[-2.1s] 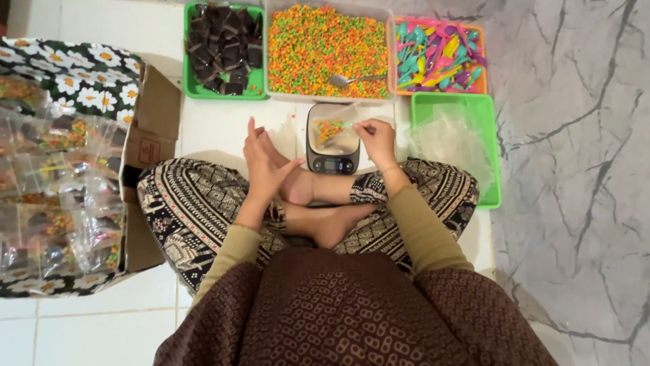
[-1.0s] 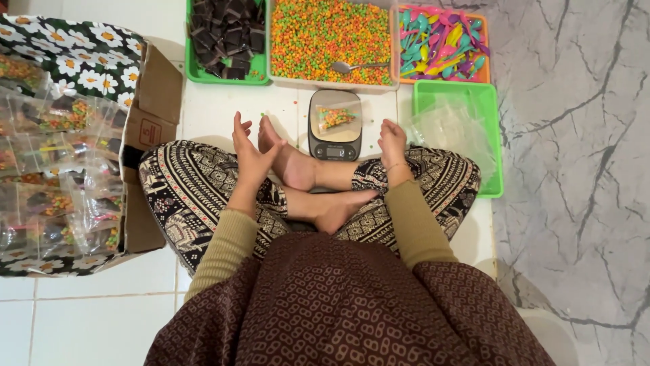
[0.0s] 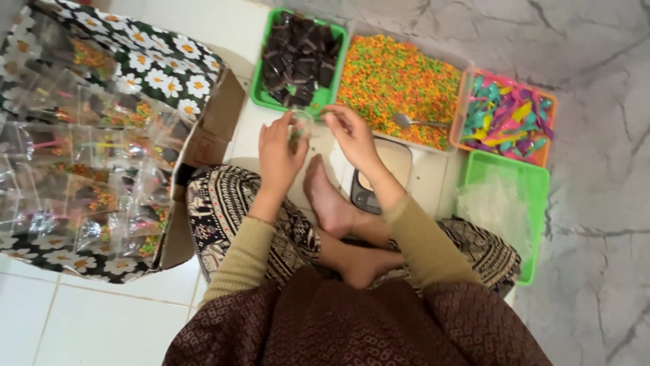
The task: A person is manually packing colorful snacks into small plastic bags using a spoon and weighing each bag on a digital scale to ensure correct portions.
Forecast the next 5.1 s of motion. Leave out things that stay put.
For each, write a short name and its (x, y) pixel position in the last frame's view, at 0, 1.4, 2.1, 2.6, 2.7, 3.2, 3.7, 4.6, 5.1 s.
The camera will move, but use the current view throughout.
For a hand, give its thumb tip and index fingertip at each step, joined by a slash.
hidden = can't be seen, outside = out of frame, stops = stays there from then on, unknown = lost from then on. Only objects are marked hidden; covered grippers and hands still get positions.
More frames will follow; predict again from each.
clear plastic snack bag: (302, 128) (334, 177) (381, 274) (390, 289) (390, 294) (380, 282) (347, 259) (56, 56) (75, 76)
dark chocolate sachet: hidden (330, 180) (391, 278) (398, 294) (399, 300) (388, 285) (350, 258) (41, 47) (62, 68)
left hand: (307, 140)/(293, 112) (338, 179)/(332, 153) (395, 259)/(398, 259) (403, 280)/(406, 274) (408, 286)/(412, 280) (395, 271)/(400, 268) (366, 261)/(363, 252) (29, 52)/(26, 50) (66, 82)/(21, 60)
right hand: (327, 116)/(324, 106) (331, 190)/(328, 174) (398, 271)/(404, 261) (407, 277)/(410, 274) (406, 277)/(409, 276) (395, 268)/(396, 268) (369, 248)/(372, 247) (334, 200)/(334, 184) (322, 195)/(321, 182)

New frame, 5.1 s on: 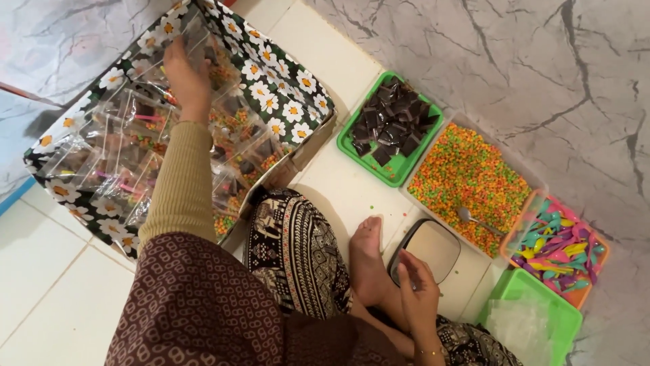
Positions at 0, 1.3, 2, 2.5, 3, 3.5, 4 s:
clear plastic snack bag: hidden hidden (583, 326) (550, 311) (531, 328) (514, 330) (517, 325)
left hand: (205, 66)/(183, 36) (460, 303)/(467, 292) (461, 280)/(471, 271) (500, 290)/(499, 287) (536, 311)/(532, 312) (511, 318)/(515, 323) (524, 315)/(513, 314)
right hand: (401, 269)/(401, 254) (496, 311)/(514, 302) (601, 341)/(621, 330) (590, 347)/(616, 342) (545, 337)/(565, 328) (535, 335)/(530, 318) (524, 323)/(529, 318)

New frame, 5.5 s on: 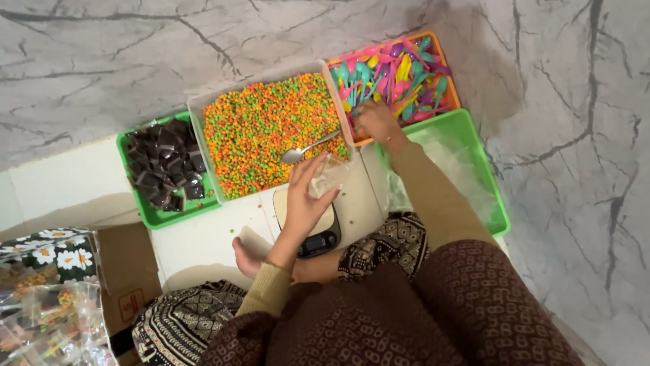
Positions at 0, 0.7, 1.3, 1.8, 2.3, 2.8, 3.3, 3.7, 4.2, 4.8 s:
clear plastic snack bag: (330, 177) (324, 188) (310, 212) (238, 185) (206, 176) (210, 176) (234, 165) (226, 167) (222, 169) (243, 167)
metal spoon: (306, 149) (306, 149) (306, 149) (306, 156) (303, 149) (282, 164) (247, 147) (253, 141) (278, 155) (243, 163)
small yellow plastic spoon: hidden (337, 182) (279, 182) (241, 182) (209, 174) (211, 178) (234, 171) (229, 167) (222, 171) (244, 168)
left hand: (340, 187)/(327, 151) (337, 198)/(313, 167) (328, 213)/(318, 189) (261, 194)/(225, 166) (233, 179)/(187, 159) (233, 183)/(192, 162) (254, 177)/(217, 153) (243, 172)/(210, 157) (245, 179)/(203, 156) (266, 177)/(230, 157)
right hand: (358, 124)/(360, 123) (353, 179)/(348, 170) (318, 207)/(314, 205) (326, 150)/(325, 144) (319, 136)/(319, 138) (297, 152)/(295, 154) (267, 127)/(265, 135) (271, 133)/(267, 138) (306, 143)/(306, 145) (262, 153)/(260, 155)

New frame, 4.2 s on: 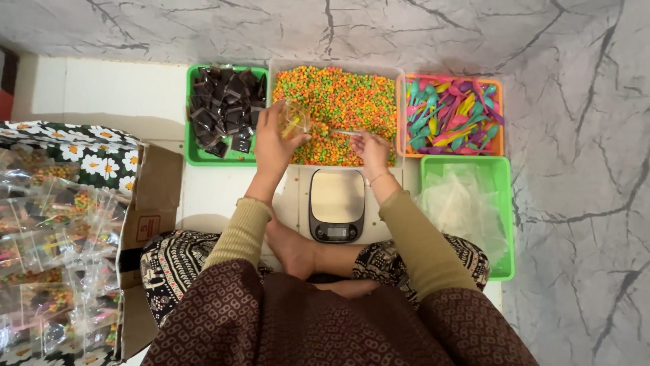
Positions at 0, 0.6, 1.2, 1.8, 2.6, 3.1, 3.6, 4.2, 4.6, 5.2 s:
clear plastic snack bag: (295, 121) (311, 126) (306, 130) (311, 126) (303, 123) (304, 129) (311, 133) (316, 139) (333, 176) (350, 200)
metal spoon: (333, 131) (338, 113) (341, 150) (348, 104) (336, 149) (351, 116) (342, 115) (361, 151) (361, 146) (361, 140)
small yellow plastic spoon: (294, 123) (312, 127) (310, 131) (313, 129) (307, 125) (308, 129) (310, 138) (321, 139) (337, 173) (349, 207)
left hand: (311, 139)/(284, 103) (329, 143)/(304, 114) (326, 146)/(297, 114) (331, 143)/(302, 107) (323, 136)/(292, 107) (324, 143)/(294, 114) (331, 148)/(304, 121) (338, 157)/(308, 125) (345, 203)/(324, 167) (328, 252)/(295, 209)
right hand: (362, 130)/(360, 132) (360, 114)/(354, 116) (359, 148)/(359, 150) (388, 102)/(380, 104) (346, 150)/(344, 151) (395, 124)/(391, 126) (372, 125)/(364, 128) (376, 157)/(400, 141) (349, 195)/(346, 191) (380, 209)/(380, 206)

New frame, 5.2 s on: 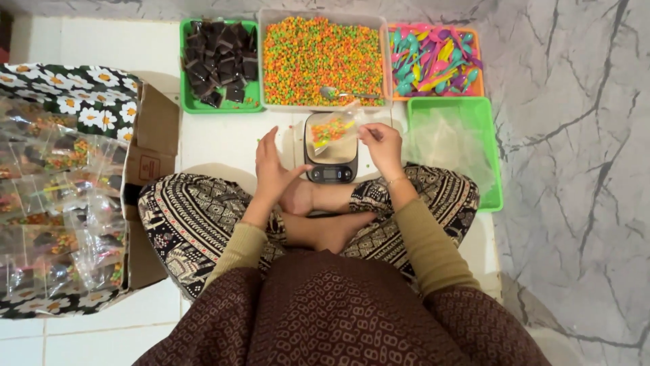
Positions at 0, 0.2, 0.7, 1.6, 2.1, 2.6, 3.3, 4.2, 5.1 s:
clear plastic snack bag: (333, 130) (341, 137) (341, 132) (341, 132) (341, 132) (302, 115) (202, 101) (223, 103) (295, 172)
dark chocolate sachet: hidden hidden (235, 87) (235, 87) (235, 87) (235, 87) (238, 82) (227, 86) (294, 166)
left hand: (313, 169)/(279, 126) (296, 171)/(257, 139) (278, 172)/(248, 148) (266, 168)/(234, 149) (265, 161)/(233, 144) (302, 135)/(275, 91) (209, 97)/(169, 73) (230, 105)/(193, 67) (288, 158)/(287, 149)
right hand: (361, 131)/(362, 128) (367, 139)/(369, 139) (372, 142)/(384, 135) (379, 143)/(384, 136) (365, 134)/(374, 131) (310, 109)/(314, 104) (238, 98)/(235, 89) (222, 94)/(224, 83) (288, 162)/(288, 153)

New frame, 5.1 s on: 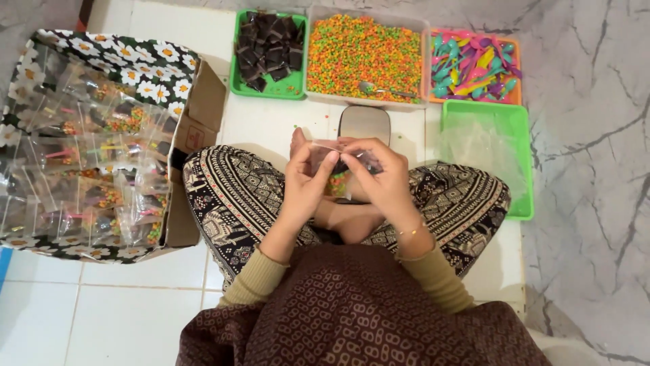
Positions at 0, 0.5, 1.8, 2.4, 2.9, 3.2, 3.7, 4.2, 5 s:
clear plastic snack bag: (338, 171) (346, 182) (331, 182) (164, 106) (88, 70) (109, 82) (91, 83) (91, 83) hidden
dark chocolate sachet: (338, 165) (347, 174) (334, 173) (167, 101) (82, 69) (111, 78) hidden hidden hidden
left hand: (338, 155)/(339, 146) (340, 160)/(341, 160) (325, 164)/(323, 159) (146, 95)/(142, 95) (63, 73)/(67, 66) (91, 83)/(88, 76) (89, 94)/(62, 80) (275, 138)/(268, 119) (300, 157)/(300, 147)
right hand: (340, 158)/(342, 149) (354, 165)/(355, 158) (338, 163)/(341, 160) (323, 141)/(323, 127) (346, 151)/(346, 142) (346, 151)/(345, 143) (345, 154)/(343, 147) (368, 164)/(364, 155) (418, 132)/(441, 127)

